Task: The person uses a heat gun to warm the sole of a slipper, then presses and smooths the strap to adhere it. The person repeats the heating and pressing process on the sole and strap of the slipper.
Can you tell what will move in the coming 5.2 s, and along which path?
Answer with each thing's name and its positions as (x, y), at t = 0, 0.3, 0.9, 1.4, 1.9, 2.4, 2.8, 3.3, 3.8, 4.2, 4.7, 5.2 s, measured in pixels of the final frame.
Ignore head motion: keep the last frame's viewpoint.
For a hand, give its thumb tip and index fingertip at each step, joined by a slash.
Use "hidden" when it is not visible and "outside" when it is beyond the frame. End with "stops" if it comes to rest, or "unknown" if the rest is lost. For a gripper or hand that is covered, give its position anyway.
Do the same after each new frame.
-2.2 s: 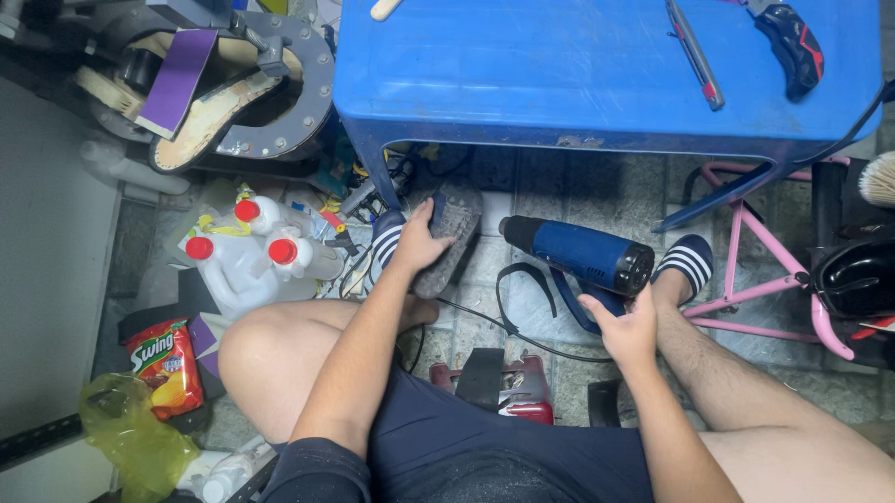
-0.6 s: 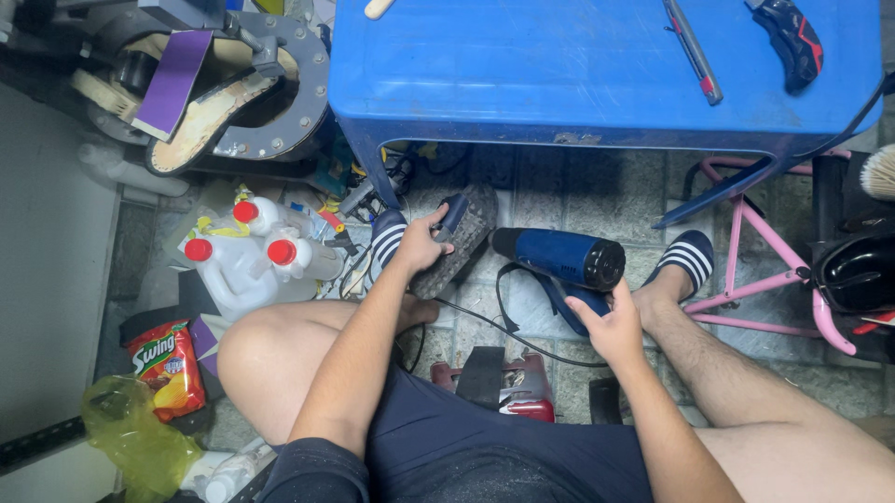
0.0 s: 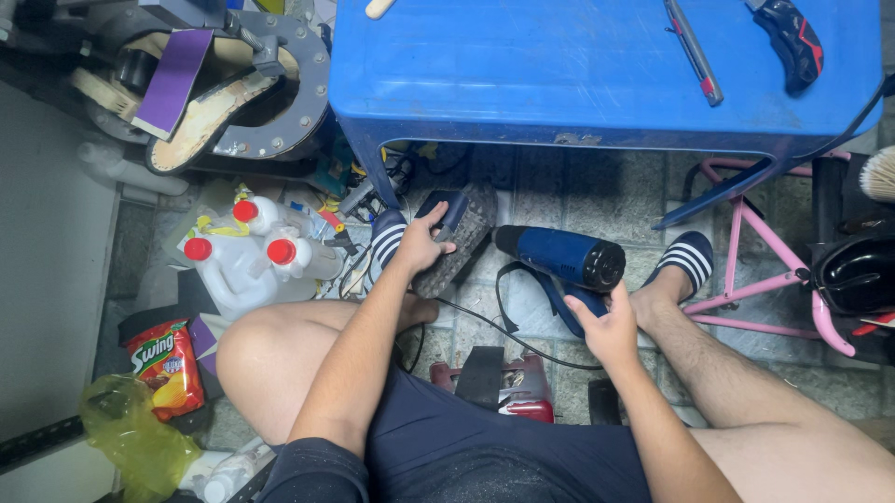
left hand: (452, 250)/(446, 200) (453, 250)/(446, 200) (453, 248)/(448, 202) (453, 226)/(450, 211) (454, 229)/(452, 213) (463, 253)/(432, 204) (454, 248)/(436, 208) (452, 258)/(448, 221) (456, 255)/(456, 216) stops

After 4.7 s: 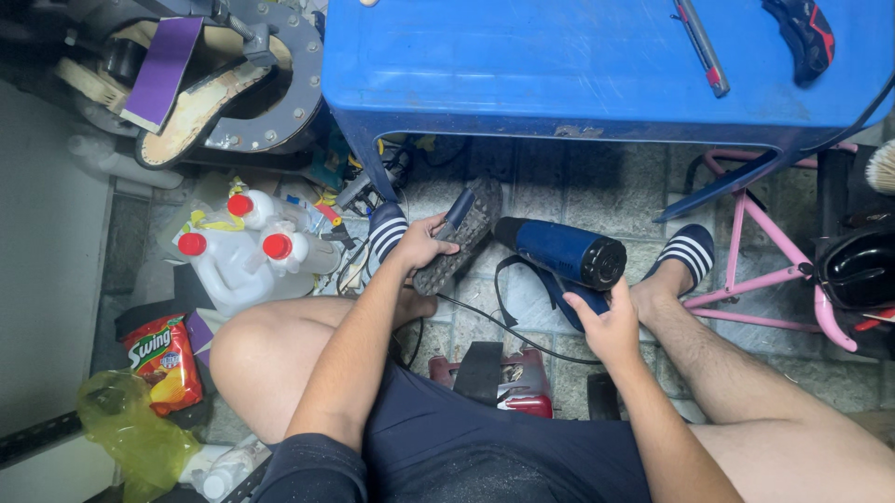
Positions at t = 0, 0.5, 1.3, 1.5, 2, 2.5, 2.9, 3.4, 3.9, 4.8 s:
slide slipper with navy strap and dark sole: (460, 236) (461, 236) (460, 236) (459, 234) (434, 227) stops
blue heat gun: (564, 253) (557, 255) (563, 251) (566, 251) (586, 244) (571, 252) (565, 256) (568, 255) (582, 244) (581, 246)
left hand: (457, 251)/(456, 211) (457, 251)/(456, 210) (459, 247)/(456, 209) (454, 243)/(455, 210) (426, 236)/(431, 195) (426, 246)/(435, 201) stops
right hand: (567, 296)/(591, 265) (563, 299)/(587, 270) (571, 296)/(592, 263) (575, 294)/(599, 262) (592, 288)/(617, 264) (580, 296)/(601, 269) (577, 299)/(595, 275) (579, 299)/(597, 276) (588, 289)/(612, 266) (590, 290)/(608, 276)

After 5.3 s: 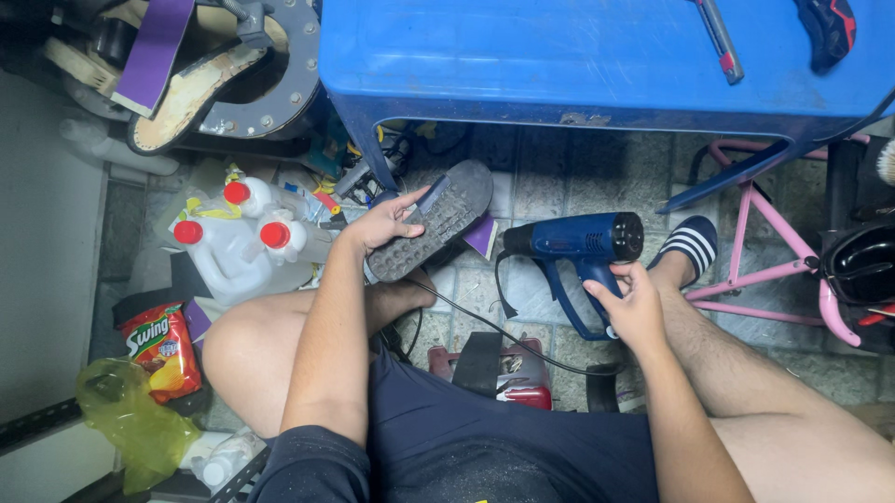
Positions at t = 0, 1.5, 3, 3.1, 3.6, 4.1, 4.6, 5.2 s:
left hand: (423, 235)/(433, 190) (426, 238)/(437, 193) (425, 234)/(435, 189) (426, 234)/(435, 190) (426, 237)/(438, 192) (426, 235)/(435, 190) (423, 228)/(428, 181) (424, 211)/(409, 170)
right hand: (588, 285)/(608, 270) (591, 282)/(609, 269) (584, 295)/(597, 281) (583, 296)/(597, 282) (597, 282)/(615, 269) (586, 290)/(605, 277) (582, 304)/(601, 284) (577, 259)/(570, 267)

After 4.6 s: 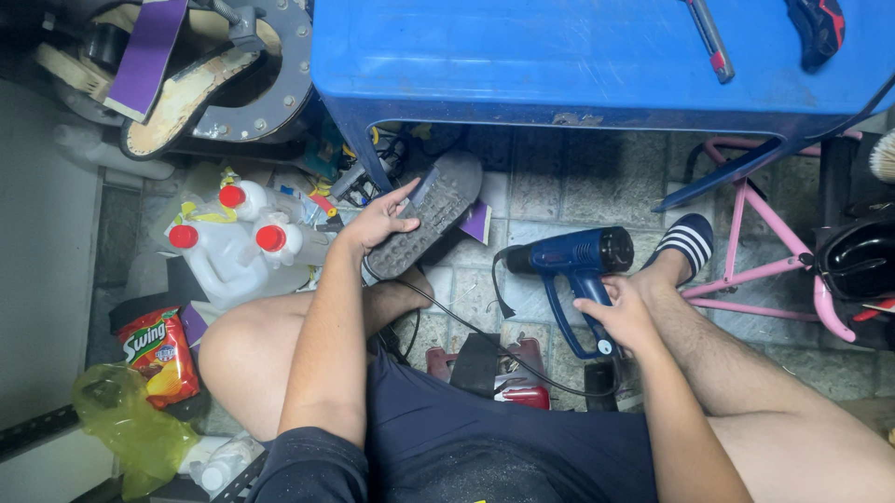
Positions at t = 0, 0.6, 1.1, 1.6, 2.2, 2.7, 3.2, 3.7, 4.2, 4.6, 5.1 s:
slide slipper with navy strap and dark sole: (429, 215) (425, 209) (420, 246) (420, 291) (435, 288) (439, 255) (443, 255) (446, 254) (453, 257) stops
blue heat gun: (571, 256) (562, 230) (547, 229) (525, 223) (525, 223) (525, 223) (525, 223) (525, 223) hidden hidden hidden
left hand: (418, 227)/(423, 181) (419, 211)/(403, 170) (412, 268)/(392, 212) (392, 321)/(418, 247) (392, 327)/(389, 271) (396, 296)/(396, 280) (410, 303)/(413, 289) (466, 305)/(443, 308) (469, 304)/(444, 313) stops
right hand: (578, 303)/(597, 282) (572, 258)/(565, 265) (543, 268)/(565, 246) (532, 205)/(513, 173) (516, 332)/(512, 316) (489, 292)/(488, 288) (492, 288)/(494, 288) (497, 294)/(502, 288) (517, 293)/(531, 285) (521, 292)/(542, 265) (519, 284)/(538, 258)

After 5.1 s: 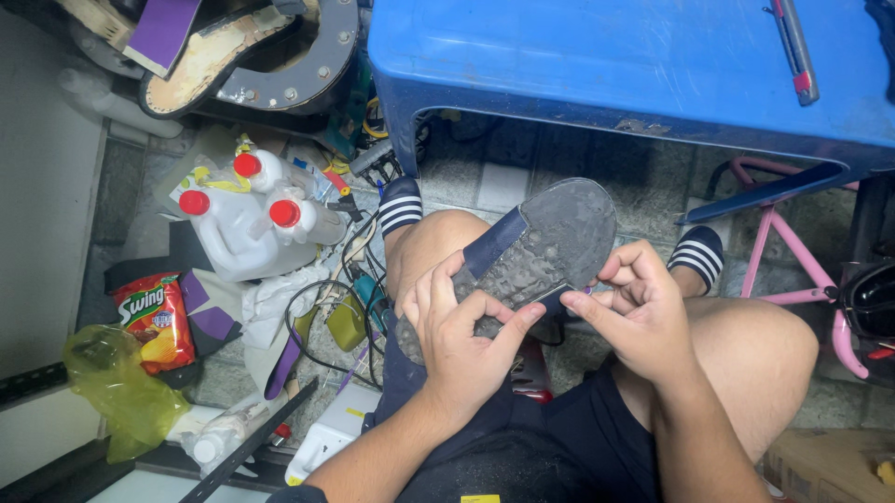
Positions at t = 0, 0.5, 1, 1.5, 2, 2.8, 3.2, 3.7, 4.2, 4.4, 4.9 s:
slide slipper with navy strap and dark sole: (520, 265) (519, 262) (518, 260) (518, 258) (517, 260) (517, 260) (517, 261) (516, 257) (554, 248) (601, 232) (690, 193)
left hand: (540, 314)/(507, 323) (541, 310)/(504, 321) (539, 304)/(502, 317) (538, 301)/(499, 315) (536, 309)/(504, 319) (519, 307)/(493, 313) (520, 302)/(482, 301) (520, 311)/(458, 235) (552, 305)/(491, 230) (614, 285)/(549, 191) (694, 239)/(647, 148)
right hand: (579, 298)/(604, 274) (574, 291)/(602, 270) (568, 282)/(599, 267) (560, 281)/(594, 271) (556, 284)/(592, 277) (558, 284)/(590, 272) (534, 300)/(585, 271) (543, 292)/(586, 270) (576, 290)/(622, 273) (632, 259)/(677, 255) (723, 206)/(778, 205)

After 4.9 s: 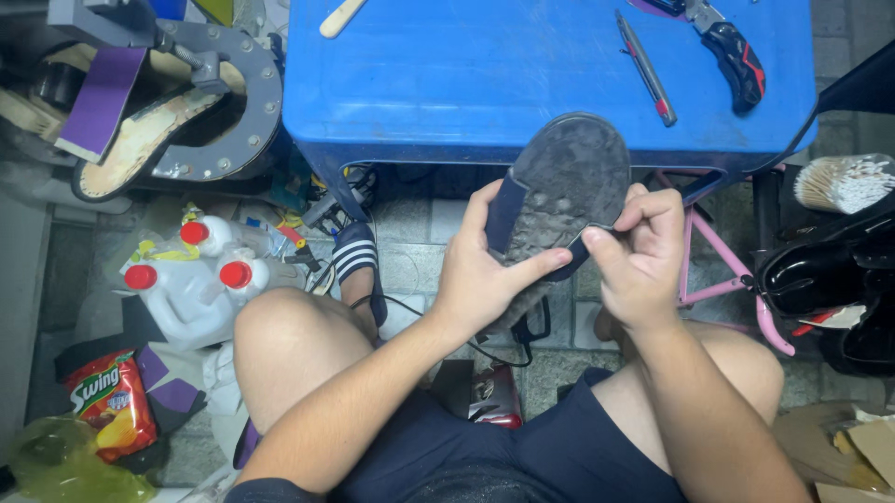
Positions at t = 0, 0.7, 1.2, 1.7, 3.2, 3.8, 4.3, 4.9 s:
slide slipper with navy strap and dark sole: (557, 217) (535, 275) (534, 292) (526, 287) (541, 263) (542, 276) (538, 273) (525, 304)
left hand: (565, 256)/(517, 182) (530, 293)/(549, 210) (531, 319)/(553, 247) (524, 304)/(531, 249) (501, 305)/(502, 265) (495, 320)/(504, 246) (498, 308)/(503, 227) (472, 229)/(506, 212)
right hand: (586, 224)/(627, 218) (542, 253)/(534, 207) (525, 251)/(549, 185) (526, 274)/(523, 204) (537, 292)/(544, 221) (537, 309)/(548, 240) (529, 311)/(552, 238) (535, 330)/(539, 295)

